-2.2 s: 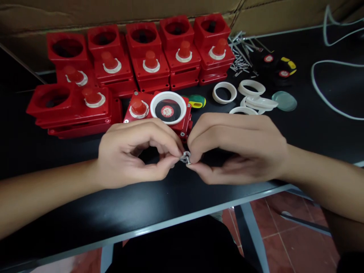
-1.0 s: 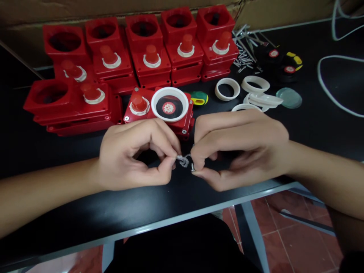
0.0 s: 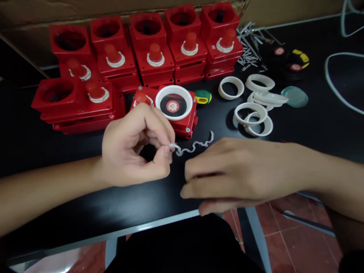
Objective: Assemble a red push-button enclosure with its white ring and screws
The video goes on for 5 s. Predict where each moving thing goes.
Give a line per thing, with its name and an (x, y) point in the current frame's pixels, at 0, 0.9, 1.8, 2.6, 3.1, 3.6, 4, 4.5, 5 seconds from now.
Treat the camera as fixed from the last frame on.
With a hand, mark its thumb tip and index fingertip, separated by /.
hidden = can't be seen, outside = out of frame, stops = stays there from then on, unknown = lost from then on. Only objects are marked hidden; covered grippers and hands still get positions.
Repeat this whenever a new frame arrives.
curly white string: (189, 149) (189, 147) (190, 153) (188, 157) (187, 156) (187, 156) (187, 156) (188, 152) (190, 149)
small silver screw: hidden hidden hidden hidden (192, 155) (193, 152) (191, 153) (202, 152) hidden
left hand: (176, 152)/(170, 150) (179, 152)/(178, 150) (186, 153)/(182, 149) (188, 155)/(183, 152) (186, 154)/(187, 156) (189, 155)/(186, 153) (185, 155)/(184, 153) (178, 157)/(175, 159) (180, 161)/(199, 157)

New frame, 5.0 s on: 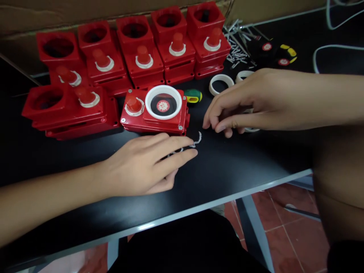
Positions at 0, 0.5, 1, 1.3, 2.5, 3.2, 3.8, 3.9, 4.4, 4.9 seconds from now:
curly white string: (183, 149) (189, 148) (177, 154) (169, 157) (121, 184) (129, 186) (132, 179) (132, 179) (131, 183) (131, 184)
small silver screw: hidden hidden hidden hidden (136, 189) (128, 191) (125, 192) (124, 193) (133, 189) (135, 189)
right hand: (216, 127)/(207, 134) (211, 132)/(207, 137) (211, 145)/(213, 150) (215, 194)/(221, 190) (135, 200)/(135, 196) (122, 213)/(135, 199) (113, 207)/(136, 197) (111, 203)/(136, 196) (134, 198)/(135, 192) (135, 197)/(135, 191)

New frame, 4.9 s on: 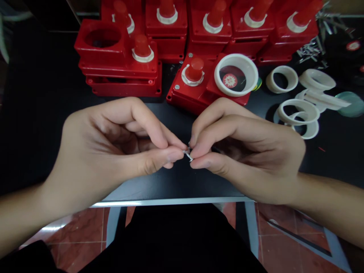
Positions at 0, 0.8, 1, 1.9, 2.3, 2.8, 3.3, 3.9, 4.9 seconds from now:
small silver screw: (189, 157) (189, 156) (188, 158) (187, 157) (187, 160) (190, 164) (190, 162) (189, 168) (192, 173)
left hand: (186, 156)/(168, 156) (188, 159)/(165, 157) (190, 160)/(166, 160) (180, 162)/(165, 174) (167, 164)/(165, 170) (171, 181)/(170, 185) (190, 169)/(186, 165) (187, 165)/(185, 176) (192, 177)/(198, 179)
right hand: (187, 165)/(191, 159) (187, 171)/(190, 158) (187, 170)/(190, 160) (185, 172)/(188, 163) (184, 176)/(188, 171) (190, 175)/(189, 177) (196, 168)/(188, 170) (196, 178)/(191, 175) (203, 177)/(185, 180)

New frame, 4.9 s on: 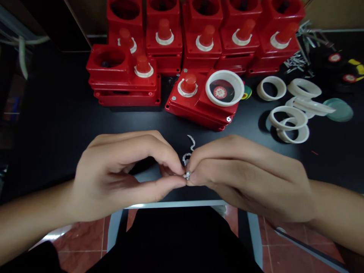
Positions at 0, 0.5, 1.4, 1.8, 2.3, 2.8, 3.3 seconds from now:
curly white string: (187, 157) (186, 155) (187, 157) (187, 156) (187, 157) (189, 157) (186, 168)
left hand: (188, 179)/(192, 180) (181, 172)/(192, 177) (183, 175)/(197, 186) (182, 179)/(193, 194) (185, 181)/(196, 193) (189, 184)/(200, 191) (182, 173)/(192, 175)
right hand: (198, 179)/(182, 182) (196, 175)/(185, 177) (189, 182)/(188, 179) (188, 185)/(189, 179) (192, 177)/(185, 182) (189, 183)/(187, 183) (183, 181)/(187, 178)

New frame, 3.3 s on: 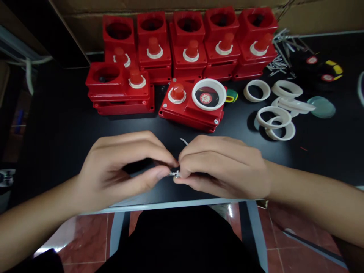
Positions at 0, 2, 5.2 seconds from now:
curly white string: (177, 168) (174, 148) (144, 140)
small silver screw: (174, 174) (157, 144) (138, 133)
left hand: (173, 172)/(182, 174) (165, 142)/(155, 154) (139, 132)/(138, 134)
right hand: (175, 180)/(178, 177) (217, 111)/(218, 102) unknown

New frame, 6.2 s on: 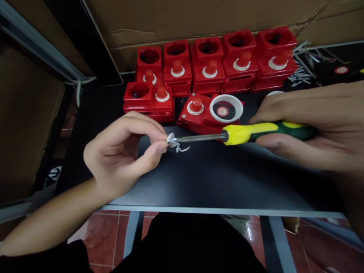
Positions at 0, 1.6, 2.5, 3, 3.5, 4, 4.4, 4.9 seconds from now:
red enclosure with white ring: (210, 114) (210, 114) (181, 138) (135, 123) (138, 127) (135, 123) (140, 126) (140, 127)
yellow and green screwdriver: (246, 134) (362, 87) (323, 112) (230, 127) (246, 141) (241, 139) (236, 141) (235, 141)
curly white string: (175, 145) (254, 121) (237, 142) (181, 143) (190, 150) (183, 147) stops
small silver screw: (171, 140) (273, 104) (236, 132) (170, 126) (184, 143) (179, 143) stops
left hand: (169, 142)/(170, 141) (188, 138)/(210, 101) (177, 155)/(184, 122) (139, 148)/(131, 108) (141, 156)/(133, 107) (137, 157)/(126, 93) (139, 156)/(135, 98) (140, 150)/(140, 98)
right hand: (250, 137)/(243, 136) (360, 67)/(346, 95) outside/(311, 122) (252, 116)/(231, 140) (260, 136)/(251, 152) (246, 138)/(246, 148) (238, 139)/(243, 152) (236, 143)/(240, 150)

